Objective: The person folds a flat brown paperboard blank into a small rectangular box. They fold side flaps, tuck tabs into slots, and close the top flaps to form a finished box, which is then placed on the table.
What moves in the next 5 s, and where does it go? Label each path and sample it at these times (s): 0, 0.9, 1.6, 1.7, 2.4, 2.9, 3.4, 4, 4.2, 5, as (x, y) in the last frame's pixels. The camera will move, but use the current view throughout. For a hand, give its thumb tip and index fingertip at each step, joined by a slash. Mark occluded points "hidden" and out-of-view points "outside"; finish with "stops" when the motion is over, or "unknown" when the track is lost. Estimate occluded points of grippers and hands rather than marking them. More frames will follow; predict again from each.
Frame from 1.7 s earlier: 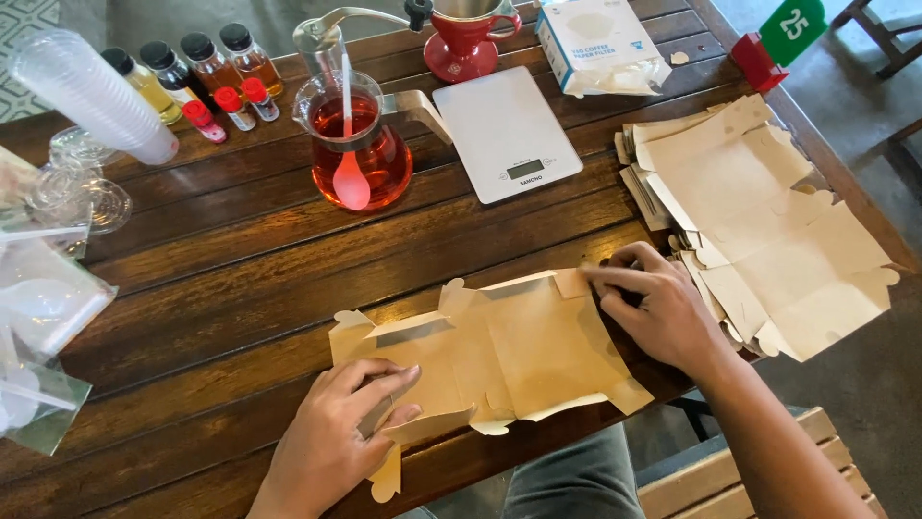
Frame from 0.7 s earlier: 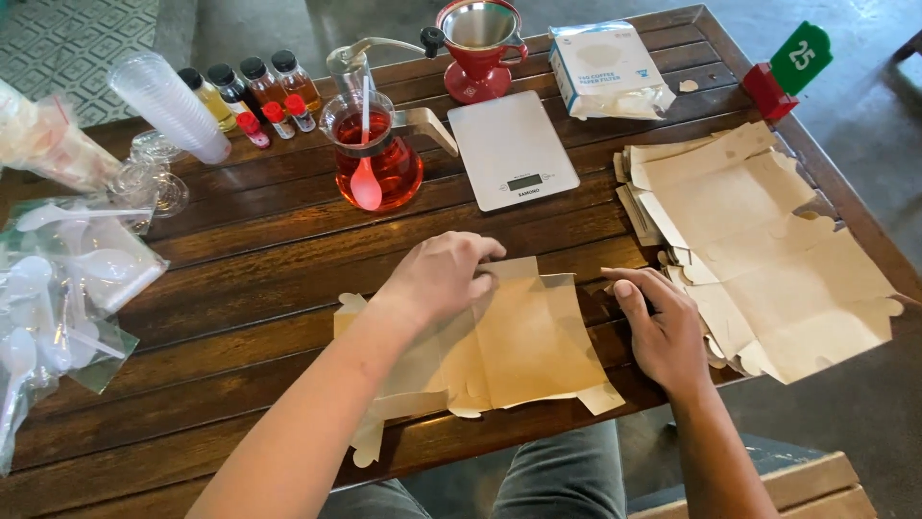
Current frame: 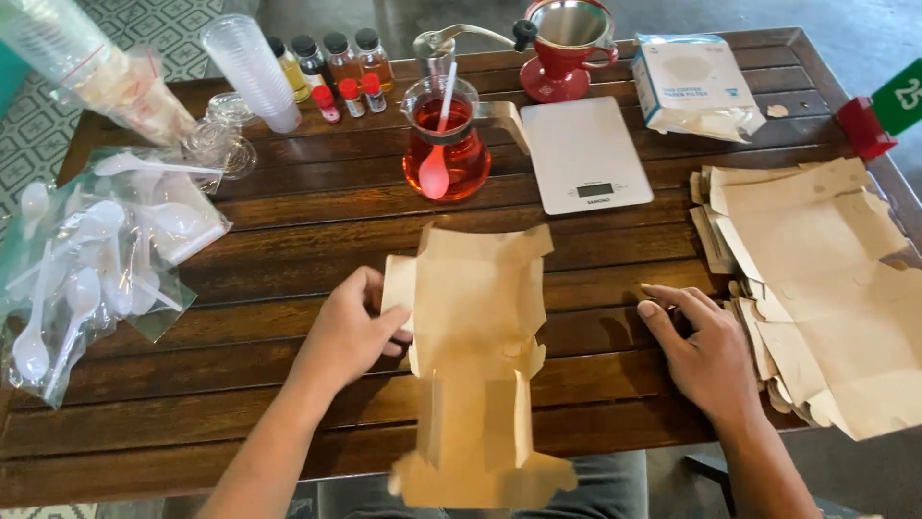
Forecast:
brown paperboard box blank: (475, 363) (463, 344) (462, 350) (463, 351) (468, 359) (470, 367) stops
left hand: (405, 307)/(395, 305) (389, 228)/(398, 229) (414, 302)/(406, 236) (416, 305)/(410, 237) (502, 278)/(496, 270) (495, 274)/(511, 275) (505, 268)/(519, 265) (508, 270)/(518, 267) (511, 272)/(519, 268) (510, 289)/(523, 268)
right hand: (646, 306)/(644, 290) (508, 222)/(497, 211) (507, 288)/(493, 221) (510, 293)/(495, 219) (513, 301)/(498, 218) (528, 278)/(528, 236) (523, 273)/(536, 227) (521, 271)/(536, 227) (521, 275)/(533, 232) (529, 279)/(533, 237)

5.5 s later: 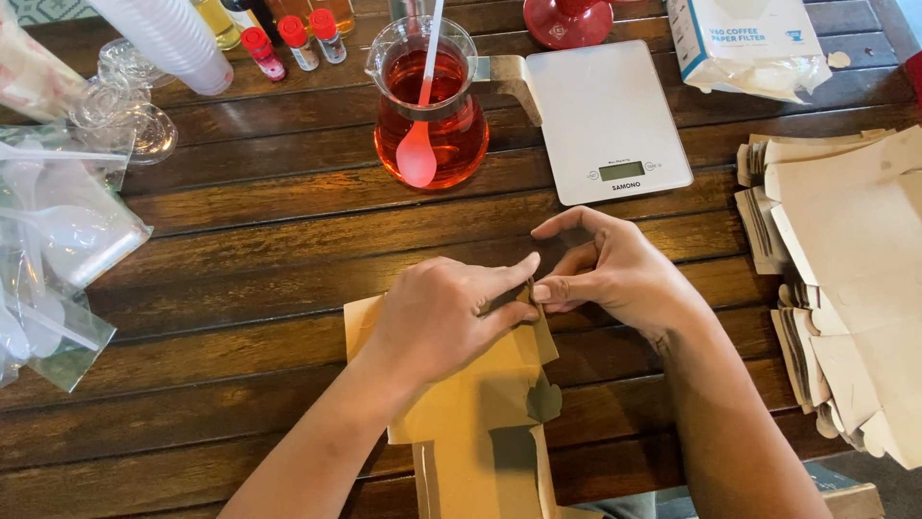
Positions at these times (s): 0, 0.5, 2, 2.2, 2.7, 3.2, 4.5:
brown paperboard box blank: (471, 408) (471, 409) (491, 385) stops
left hand: (525, 307)/(537, 266) (514, 295)/(538, 259) (391, 288)/(365, 207) (392, 291)/(359, 209) (396, 284)/(352, 200) (396, 285)/(356, 202) (407, 271)/(402, 248)
right hand: (531, 297)/(538, 238) (524, 298)/(533, 265) (472, 282)/(468, 243) (428, 272)/(412, 249) (441, 278)/(427, 254) (434, 280)/(421, 259) (425, 297)/(408, 252)

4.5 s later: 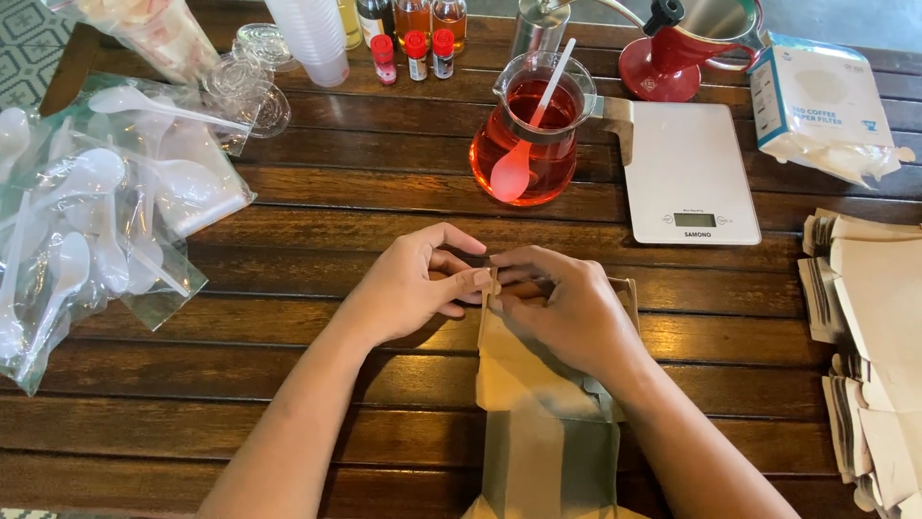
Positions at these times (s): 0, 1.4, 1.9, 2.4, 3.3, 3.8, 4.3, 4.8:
brown paperboard box blank: (549, 399) (553, 395) (546, 391) (541, 389) (542, 379) (539, 370) stops
left hand: (490, 276)/(481, 254) (516, 283)/(490, 216) (486, 286)/(495, 214) (490, 290)/(487, 200) (487, 274)/(485, 183) (508, 253)/(506, 222) outside outside
right hand: (500, 303)/(489, 258) (622, 275)/(646, 222) (613, 296)/(611, 231) (605, 294)/(609, 234) (611, 283)/(603, 230) (609, 275)/(604, 220) (596, 272)/(604, 210) (591, 269)/(602, 210)

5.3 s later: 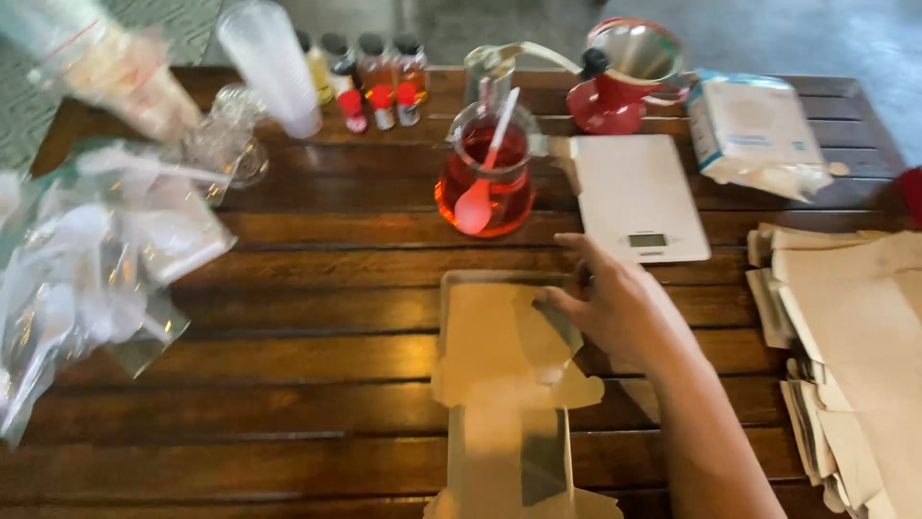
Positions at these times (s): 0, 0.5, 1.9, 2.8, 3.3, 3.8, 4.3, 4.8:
brown paperboard box blank: (507, 389) (500, 394) (496, 391) (504, 412) stops
left hand: outside (472, 283)/(443, 242) (437, 381)/(413, 354) (453, 465)/(431, 402) (441, 461)/(399, 385) (433, 452)/(404, 378) outside/(521, 478) (565, 508)/(523, 409)
right hand: (547, 300)/(555, 245) (559, 304)/(546, 241) (577, 380)/(587, 358) (578, 425)/(581, 410) (580, 431)/(590, 405) (575, 438)/(594, 412) (567, 448)/(566, 421) (588, 424)/(599, 405)

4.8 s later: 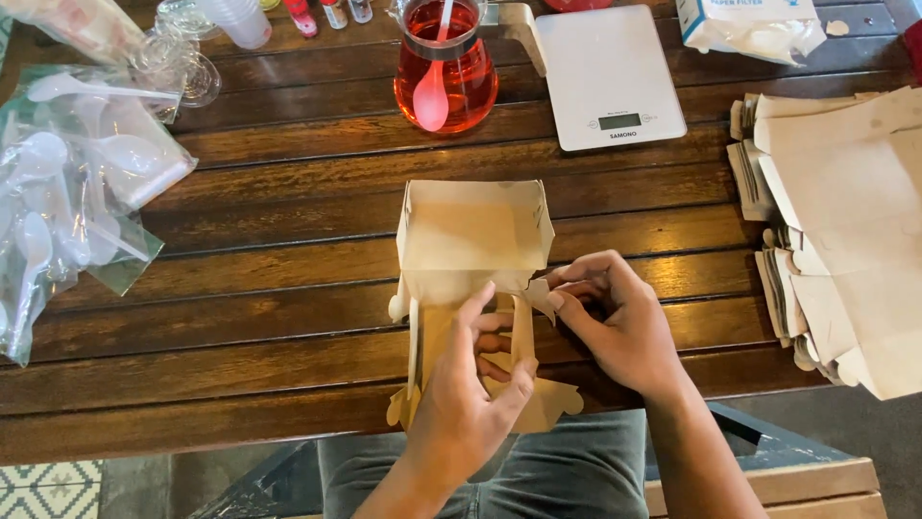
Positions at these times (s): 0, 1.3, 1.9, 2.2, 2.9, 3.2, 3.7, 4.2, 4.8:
left hand: (529, 366)/(489, 285) (526, 351)/(516, 305) (541, 356)/(535, 314) (543, 359)/(526, 308) (523, 350)/(539, 309) (523, 357)/(537, 318) (520, 364)/(536, 310) (522, 368)/(544, 306) (525, 375)/(540, 302)
right hand: (555, 297)/(566, 279) (535, 318)/(544, 294) (541, 315)/(542, 305) (545, 314)/(538, 292) (542, 316)/(545, 292) (576, 271)/(586, 263) (559, 271)/(567, 225) (564, 295)/(557, 249) (558, 305)/(559, 260)

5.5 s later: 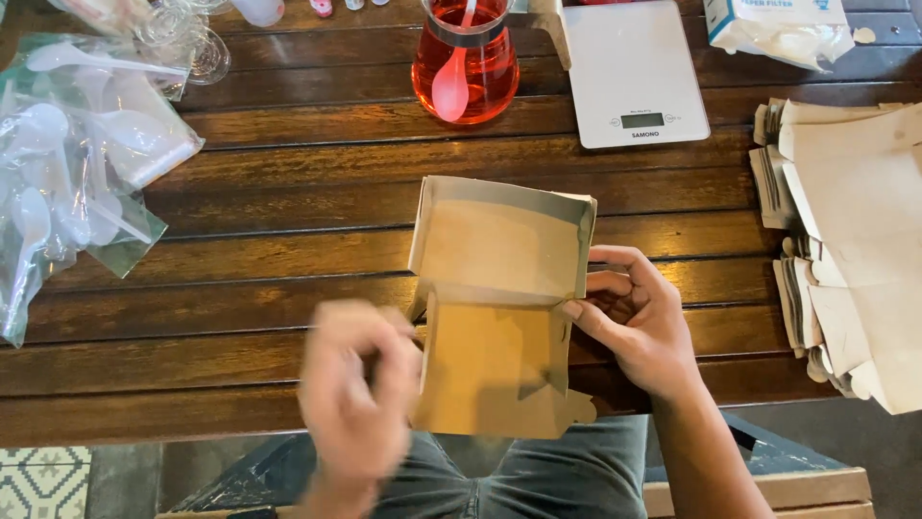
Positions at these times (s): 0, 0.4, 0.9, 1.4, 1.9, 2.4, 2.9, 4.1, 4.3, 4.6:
left hand: (398, 335)/(398, 347) (423, 309)/(369, 228) (422, 317)/(379, 234) (417, 328)/(381, 236) (422, 322)/(372, 233) (420, 327)/(372, 231) (415, 320)/(365, 229) (429, 339)/(389, 217) (424, 318)/(387, 199) (455, 311)/(376, 201)
right hand: (568, 308)/(582, 259) (572, 309)/(586, 261) (422, 395)/(452, 338) (454, 362)/(459, 333) (471, 365)/(460, 326) (456, 361)/(447, 327) (420, 375)/(423, 325) (574, 346)/(596, 235) (573, 319)/(602, 219) (543, 308)/(597, 217)

